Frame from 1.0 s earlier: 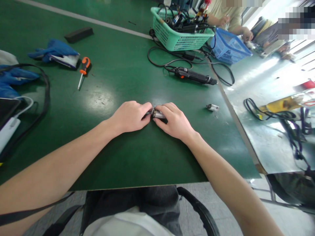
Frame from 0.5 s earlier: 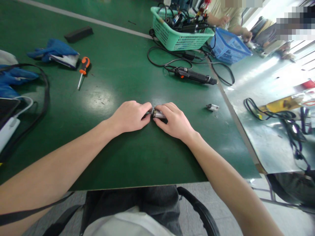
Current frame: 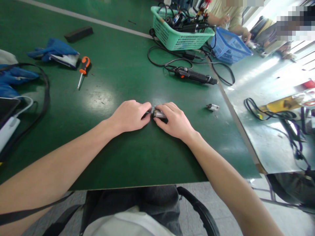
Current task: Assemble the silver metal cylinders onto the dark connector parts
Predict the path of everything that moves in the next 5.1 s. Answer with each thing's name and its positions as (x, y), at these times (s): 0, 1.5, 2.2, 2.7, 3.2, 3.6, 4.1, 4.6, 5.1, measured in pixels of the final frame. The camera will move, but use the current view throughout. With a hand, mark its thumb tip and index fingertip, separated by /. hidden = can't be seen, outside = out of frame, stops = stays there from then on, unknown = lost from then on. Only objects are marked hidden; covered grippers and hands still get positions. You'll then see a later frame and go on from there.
silver cylinder with copper-colored end: (159, 114) (160, 114) (160, 114) (161, 107) (159, 105) (157, 104) (155, 102) (153, 103) (159, 102)
silver cylinder with black end: (213, 107) (213, 107) (213, 107) (213, 107) hidden hidden hidden (151, 109) (162, 110)
dark connector part: (147, 113) (147, 114) (147, 113) (146, 113) (146, 112) (147, 112) (146, 106) (146, 105) (144, 111)
left hand: (148, 115)/(146, 113) (149, 114)/(147, 113) (149, 114)/(147, 113) (152, 114)/(145, 113) (150, 114)/(144, 114) (149, 113)/(144, 114) (142, 108)/(145, 106) (142, 109)/(147, 98) (144, 108)/(153, 98)
right hand: (156, 118)/(154, 111) (157, 118)/(154, 111) (158, 117)/(153, 109) (167, 115)/(154, 112) unknown

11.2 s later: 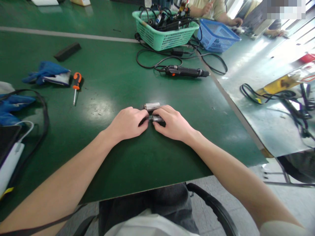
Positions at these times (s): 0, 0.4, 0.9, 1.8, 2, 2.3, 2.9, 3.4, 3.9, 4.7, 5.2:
silver cylinder with copper-colored end: (153, 106) (153, 106) (153, 106) (153, 106) (153, 106) (153, 106) (153, 106) (151, 106) (152, 113) (155, 116) (155, 116)
silver cylinder with black end: (157, 119) (158, 119) (157, 118) (155, 118) (167, 113) (182, 106) (203, 98) stops
left hand: (146, 121)/(145, 121) (146, 121)/(145, 120) (147, 121)/(146, 120) (147, 122)/(145, 121) (151, 123)/(145, 121) (149, 122)/(145, 121) (147, 121)/(144, 121) (146, 121)/(143, 120) (144, 117)/(142, 112) (146, 120)/(142, 119) (145, 120)/(143, 119)
right hand: (156, 122)/(152, 118) (156, 122)/(152, 118) (156, 122)/(152, 118) (156, 123)/(145, 122) (166, 120)/(156, 120) (195, 107)/(184, 103) (205, 102)/(198, 95) (149, 102)/(145, 97) (150, 116)/(148, 112) (152, 121)/(146, 114) (153, 121)/(146, 115)

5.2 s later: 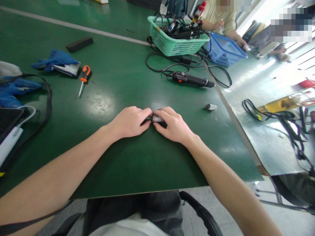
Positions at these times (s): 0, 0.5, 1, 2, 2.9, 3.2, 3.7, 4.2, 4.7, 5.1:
silver cylinder with copper-colored end: (159, 119) (158, 119) (158, 119) (158, 119) (159, 118) (159, 118) (159, 118) (159, 118) (159, 119) (165, 106)
right hand: (157, 123)/(151, 116) (155, 123)/(151, 116) (155, 123)/(151, 116) (155, 123)/(152, 116) (156, 122)/(153, 115) (156, 122)/(153, 115) (156, 122)/(153, 116) (156, 122)/(153, 116) (158, 123)/(150, 115) (171, 107)/(161, 105)

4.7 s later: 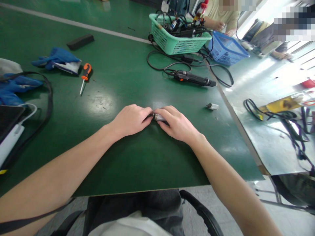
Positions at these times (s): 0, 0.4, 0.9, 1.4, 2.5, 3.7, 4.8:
silver cylinder with copper-colored end: (160, 117) (167, 104) (204, 101) (205, 103) (153, 108) (152, 68) (152, 68)
silver cylinder with black end: (213, 106) (213, 106) hidden hidden (160, 113) (161, 119) (158, 120)
dark connector part: (149, 116) (148, 116) (148, 116) (148, 116) (145, 107) (148, 120) (148, 120)
left hand: (151, 117)/(148, 117) (153, 119)/(147, 118) (151, 118)/(147, 119) (151, 118)/(147, 119) (145, 110)/(146, 103) (153, 122)/(149, 122) (151, 122)/(150, 120)
right hand: (160, 121)/(152, 113) (173, 106)/(163, 104) (204, 103)/(199, 97) (202, 106)/(202, 99) (160, 118)/(157, 104) (157, 124)/(155, 119) (156, 124)/(153, 118)

